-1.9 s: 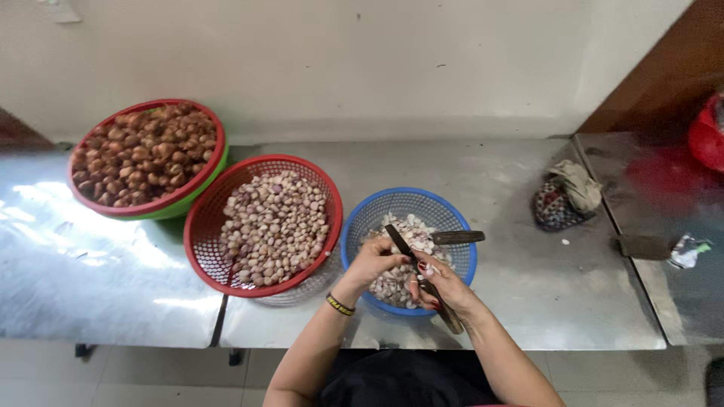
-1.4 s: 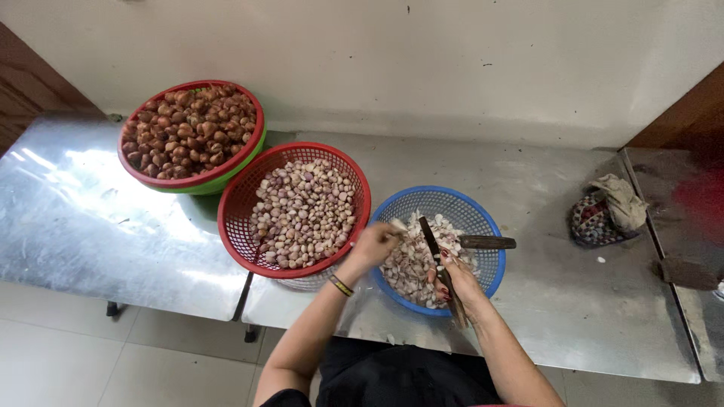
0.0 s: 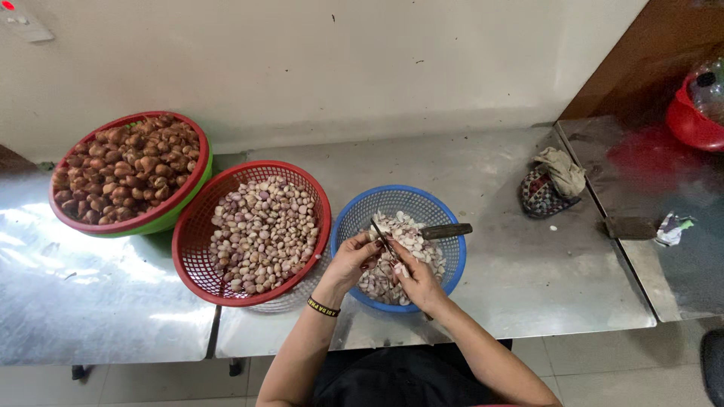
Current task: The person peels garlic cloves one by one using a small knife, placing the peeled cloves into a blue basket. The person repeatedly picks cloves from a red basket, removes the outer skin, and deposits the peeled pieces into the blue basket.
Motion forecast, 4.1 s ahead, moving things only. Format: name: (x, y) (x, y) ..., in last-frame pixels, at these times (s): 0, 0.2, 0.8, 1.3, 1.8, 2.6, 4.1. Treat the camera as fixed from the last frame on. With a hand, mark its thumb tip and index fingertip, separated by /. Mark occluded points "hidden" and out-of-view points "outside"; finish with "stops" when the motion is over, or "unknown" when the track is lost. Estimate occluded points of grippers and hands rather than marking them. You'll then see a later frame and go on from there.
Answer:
small dark-bladed knife: (398, 263) (399, 261) (402, 265) (404, 259) (402, 260) (402, 269) (414, 271)
garlic clove: (373, 236) (377, 242) (375, 234) (381, 240) (379, 239) (372, 236) (387, 242)
left hand: (377, 243)/(382, 240) (380, 248)/(385, 246) (379, 245)/(384, 237) (385, 246)/(389, 244) (386, 245)/(389, 244) (380, 238)/(383, 236) (399, 250)/(397, 253)
right hand: (396, 270)/(390, 238) (397, 268)/(391, 237) (401, 271)/(392, 237) (402, 264)/(397, 235) (402, 267)/(394, 233) (400, 274)/(392, 242) (413, 263)/(400, 245)

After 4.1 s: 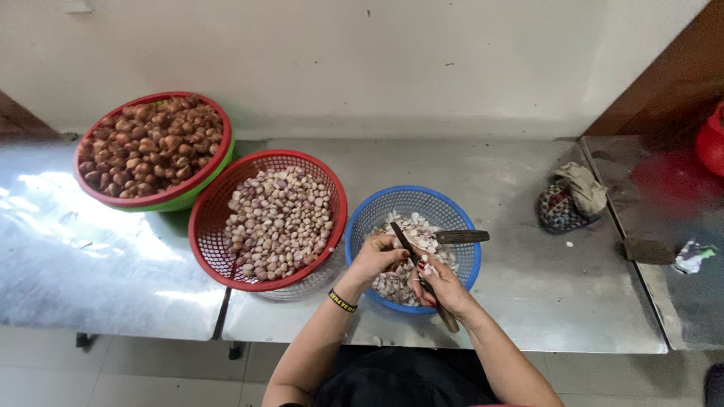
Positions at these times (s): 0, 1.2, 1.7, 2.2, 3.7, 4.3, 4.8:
garlic clove: hidden (305, 212) (383, 230) (385, 231) (393, 233) hidden hidden
left hand: (408, 251)/(406, 254) (315, 216)/(311, 209) (389, 239)/(390, 241) (391, 235)/(393, 236) (403, 239)/(401, 245) (395, 251)/(395, 244) (286, 221)/(282, 230)
right hand: (421, 266)/(410, 247) (422, 254)/(413, 260) (406, 273)/(401, 241) (407, 271)/(401, 242) (420, 264)/(410, 243) (424, 256)/(414, 244) (420, 257)/(410, 245)

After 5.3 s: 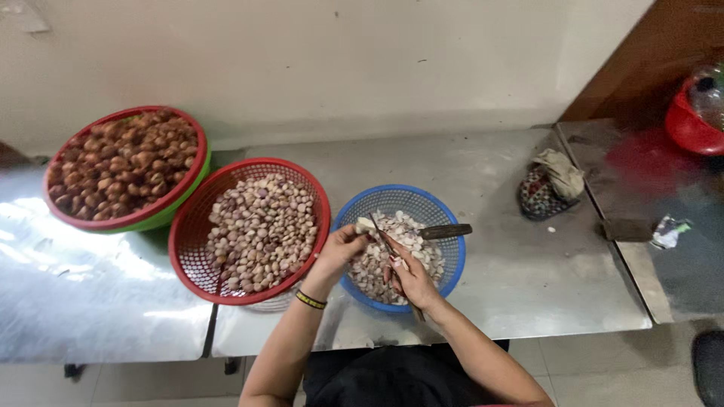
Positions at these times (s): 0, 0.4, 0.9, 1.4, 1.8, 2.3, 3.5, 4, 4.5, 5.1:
small dark-bladed knife: (396, 266) (403, 263) (402, 262) (405, 265) (405, 261) (408, 264) (411, 267) (410, 263) (405, 264) (399, 260)
garlic clove: (364, 225) (376, 227) (382, 239) (378, 229) (383, 237) (383, 231) hidden hidden hidden hidden
garlic clove: hidden hidden hidden hidden hidden hidden hidden (308, 220) (379, 223) (380, 234)
left hand: (367, 237)/(371, 232) (381, 237)/(383, 236) (386, 242)/(389, 244) (383, 232)/(387, 237) (389, 235)/(390, 243) (387, 233)/(391, 239) (267, 231)/(269, 231) (313, 229)/(318, 222) (384, 229)/(387, 232) (383, 240)/(387, 241)
right hand: (393, 260)/(386, 237) (399, 263)/(393, 235) (398, 262)/(394, 232) (403, 266)/(396, 238) (402, 254)/(395, 231) (408, 256)/(399, 235) (406, 259)/(399, 239) (407, 255)/(397, 238) (399, 261)/(396, 234) (401, 270)/(397, 234)

